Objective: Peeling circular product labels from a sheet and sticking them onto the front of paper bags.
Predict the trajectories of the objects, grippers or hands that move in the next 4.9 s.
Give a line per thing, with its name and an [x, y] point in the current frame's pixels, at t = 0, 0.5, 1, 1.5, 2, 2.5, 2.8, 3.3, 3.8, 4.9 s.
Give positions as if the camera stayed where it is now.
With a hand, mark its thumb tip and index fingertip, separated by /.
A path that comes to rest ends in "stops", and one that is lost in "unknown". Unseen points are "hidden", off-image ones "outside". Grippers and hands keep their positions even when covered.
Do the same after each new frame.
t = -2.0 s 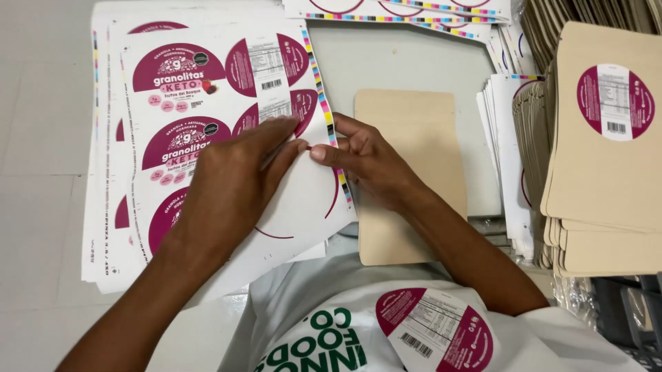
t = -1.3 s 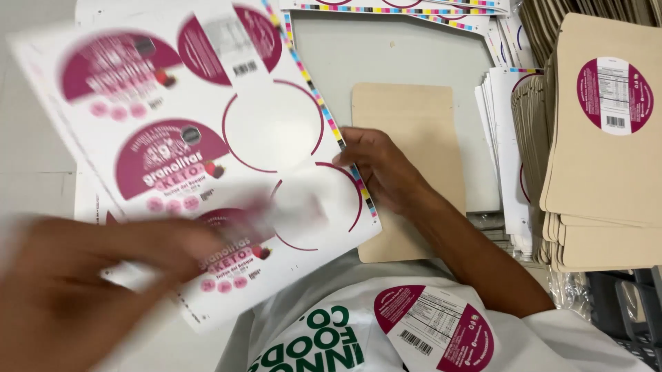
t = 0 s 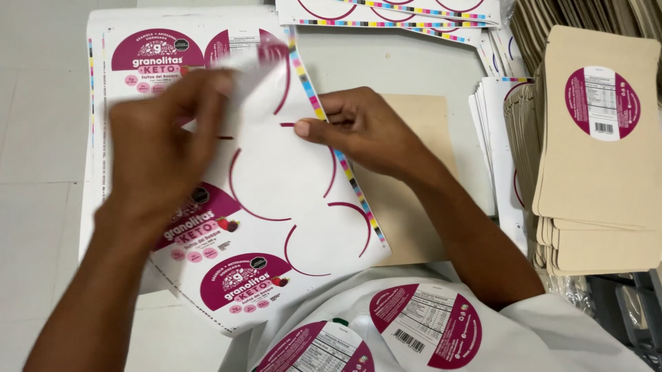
white sheet of magenta labels: [253, 181] [387, 7] outside stops
round nutrition label: [316, 351] [316, 351] [316, 351] [316, 351] [316, 351] [316, 351] [316, 351] [324, 329] [342, 197] [412, 151]
round nutrition label: [253, 77] [102, 45] [382, 162] [403, 169] [401, 161] [406, 157] [333, 96] [237, 99] stops
brown paper bag: [403, 181] [403, 181] [403, 181] [403, 181] [403, 181] [413, 185] [344, 118] [251, 126] stops
brown paper bag: hidden hidden hidden hidden hidden hidden [441, 174] [441, 174] [441, 174] [419, 181]
left hand: [211, 81]/[221, 79] [13, 51]/[40, 14] [391, 210]/[393, 143] [373, 145]/[365, 151] [375, 142]/[369, 129] [384, 121]/[381, 109] [288, 18]/[275, 16] [313, 343]/[315, 342] [316, 165]/[311, 172] [369, 122]/[368, 104]
right hand: [296, 128]/[316, 136] [428, 29]/[427, 29] [422, 141]/[404, 161] [439, 152]/[437, 174] [429, 146]/[437, 169] [401, 213]/[394, 184] [446, 167]/[443, 150] [369, 316]/[340, 319] [412, 205]/[388, 219] [396, 172]/[384, 151]

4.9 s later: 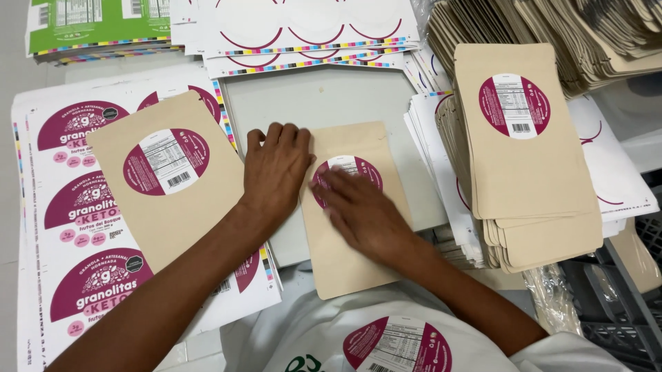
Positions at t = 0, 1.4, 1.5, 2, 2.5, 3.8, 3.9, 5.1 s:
round nutrition label: [397, 346] [409, 352] [408, 354] [391, 335] [348, 210] [346, 185] [346, 185] [174, 155]
round nutrition label: [346, 181] [167, 165] [167, 165] [167, 165] [167, 165] [167, 165] [167, 165] hidden
brown paper bag: [354, 210] [182, 191] [182, 191] [182, 191] [182, 191] [182, 191] [182, 191] hidden
brown paper bag: hidden [352, 207] [352, 207] [352, 207] [352, 207] [354, 210] [354, 209] [189, 184]
left hand: [307, 158]/[303, 141] [392, 357]/[356, 361] [394, 356]/[347, 362] [359, 303]/[365, 311] [316, 188]/[313, 195] [310, 157]/[305, 136] [310, 156]/[305, 137] [96, 133]/[52, 113]
right hand: [334, 204]/[321, 185] [383, 338]/[390, 337] [380, 338]/[388, 338] [384, 318]/[392, 320] [391, 175]/[379, 199] [333, 242]/[322, 213] [332, 248]/[323, 213] [282, 198]/[284, 165]

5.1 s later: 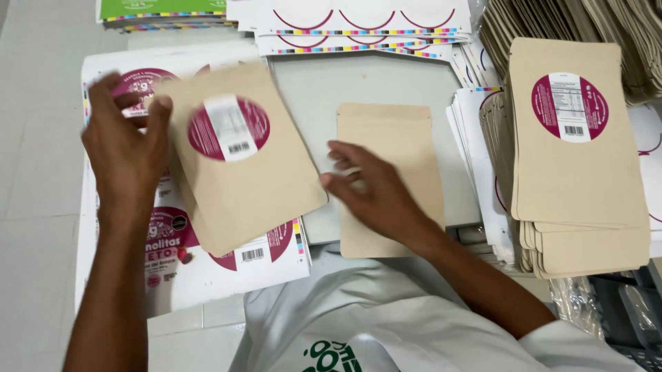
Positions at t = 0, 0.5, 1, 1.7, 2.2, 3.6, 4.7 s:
round nutrition label: [229, 128] [342, 89] [417, 92] [545, 96] [545, 96] [545, 96] hidden
brown paper bag: [241, 157] [354, 117] [431, 120] [553, 124] [553, 124] [553, 124] hidden
brown paper bag: [391, 180] [391, 180] [391, 180] [391, 180] [391, 180] [393, 184] [562, 136]
white sheet of magenta labels: [191, 186] [191, 186] [191, 186] [209, 166] [197, 169] stops
round nutrition label: [250, 238] [250, 238] [250, 238] [259, 212] [175, 160] [384, 161] [556, 111]
left hand: [165, 100]/[129, 78] [263, 189]/[227, 134] [287, 285]/[282, 246] [258, 234]/[263, 219] [143, 175]/[146, 163] [351, 136]/[346, 109] [511, 124]/[458, 103]
right hand: [328, 179]/[330, 148] [413, 143]/[428, 107] unknown

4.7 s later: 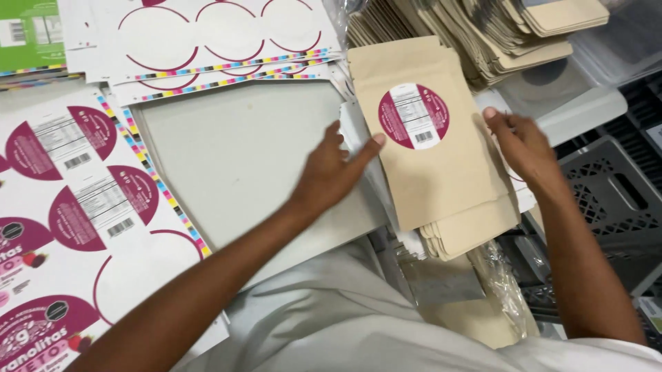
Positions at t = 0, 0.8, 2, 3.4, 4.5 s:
brown paper bag: [426, 134] [388, 136] [308, 197] hidden hidden
white sheet of magenta labels: [72, 243] [72, 243] [72, 243] [53, 259] [31, 259]
round nutrition label: [413, 116] [376, 128] [289, 193] hidden hidden
stack of brown paper bags: [434, 153] [402, 149] [312, 145] [271, 192] [271, 192]
round granolitas KETO label: [36, 341] [36, 341] [36, 341] [36, 341] [14, 369]
left hand: [377, 136]/[337, 120] [359, 148]/[327, 116] [234, 195]/[187, 103] outside/[83, 317] outside
right hand: [488, 111]/[486, 122] [416, 152]/[424, 105] [383, 188]/[388, 141] [180, 260]/[159, 206] [33, 368]/[49, 332]

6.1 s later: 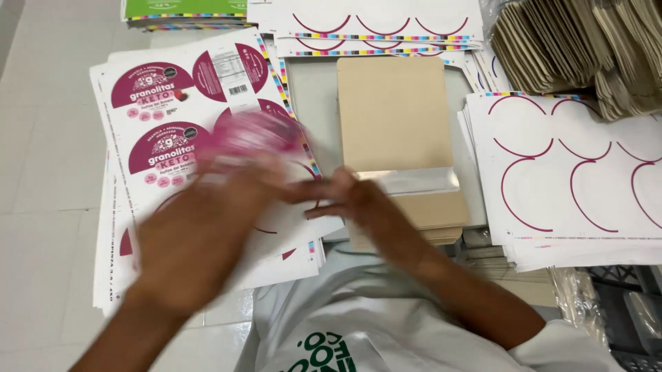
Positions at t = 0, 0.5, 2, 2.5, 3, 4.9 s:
white sheet of magenta labels: [378, 14] [378, 14] [378, 14] [378, 14] outside outside
round granolitas KETO label: [248, 150] [404, 142] [444, 125] [525, 158] [521, 144] [521, 144]
brown paper bag with window: [399, 145] [399, 145] [452, 136] [536, 174] [523, 153] [523, 153]
bunch of half-used label sheets: [378, 29] [378, 29] [378, 29] [378, 29] outside outside
left hand: [226, 183]/[231, 175] [376, 120]/[360, 144] [379, 75]/[377, 58] [328, 171]/[320, 160] outside outside
right hand: [328, 187]/[296, 205] [433, 123]/[430, 151] [492, 137]/[501, 137] [554, 118]/[566, 105] [454, 1]/outside [472, 20]/[500, 3]

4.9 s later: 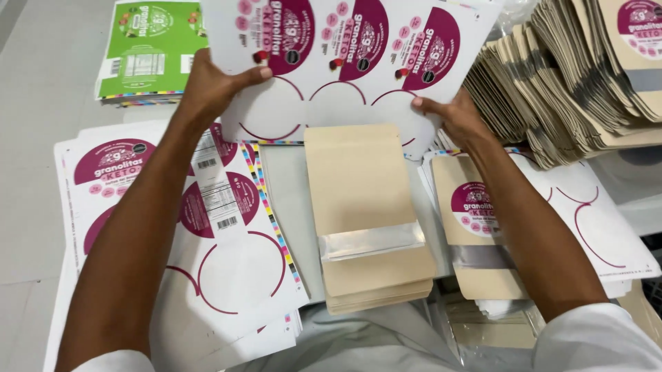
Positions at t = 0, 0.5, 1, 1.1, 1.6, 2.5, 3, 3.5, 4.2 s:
white sheet of magenta labels: [346, 62] [208, 98] [63, 136] [77, 149] [125, 220] [157, 215] stops
bunch of half-used label sheets: [346, 62] [208, 104] [63, 147] [77, 160] [125, 230] [153, 226] stops
half-used label sheet: hidden [355, 55] [304, 38] [308, 40] [300, 55] [306, 47] [248, 88] [149, 158] [261, 209]

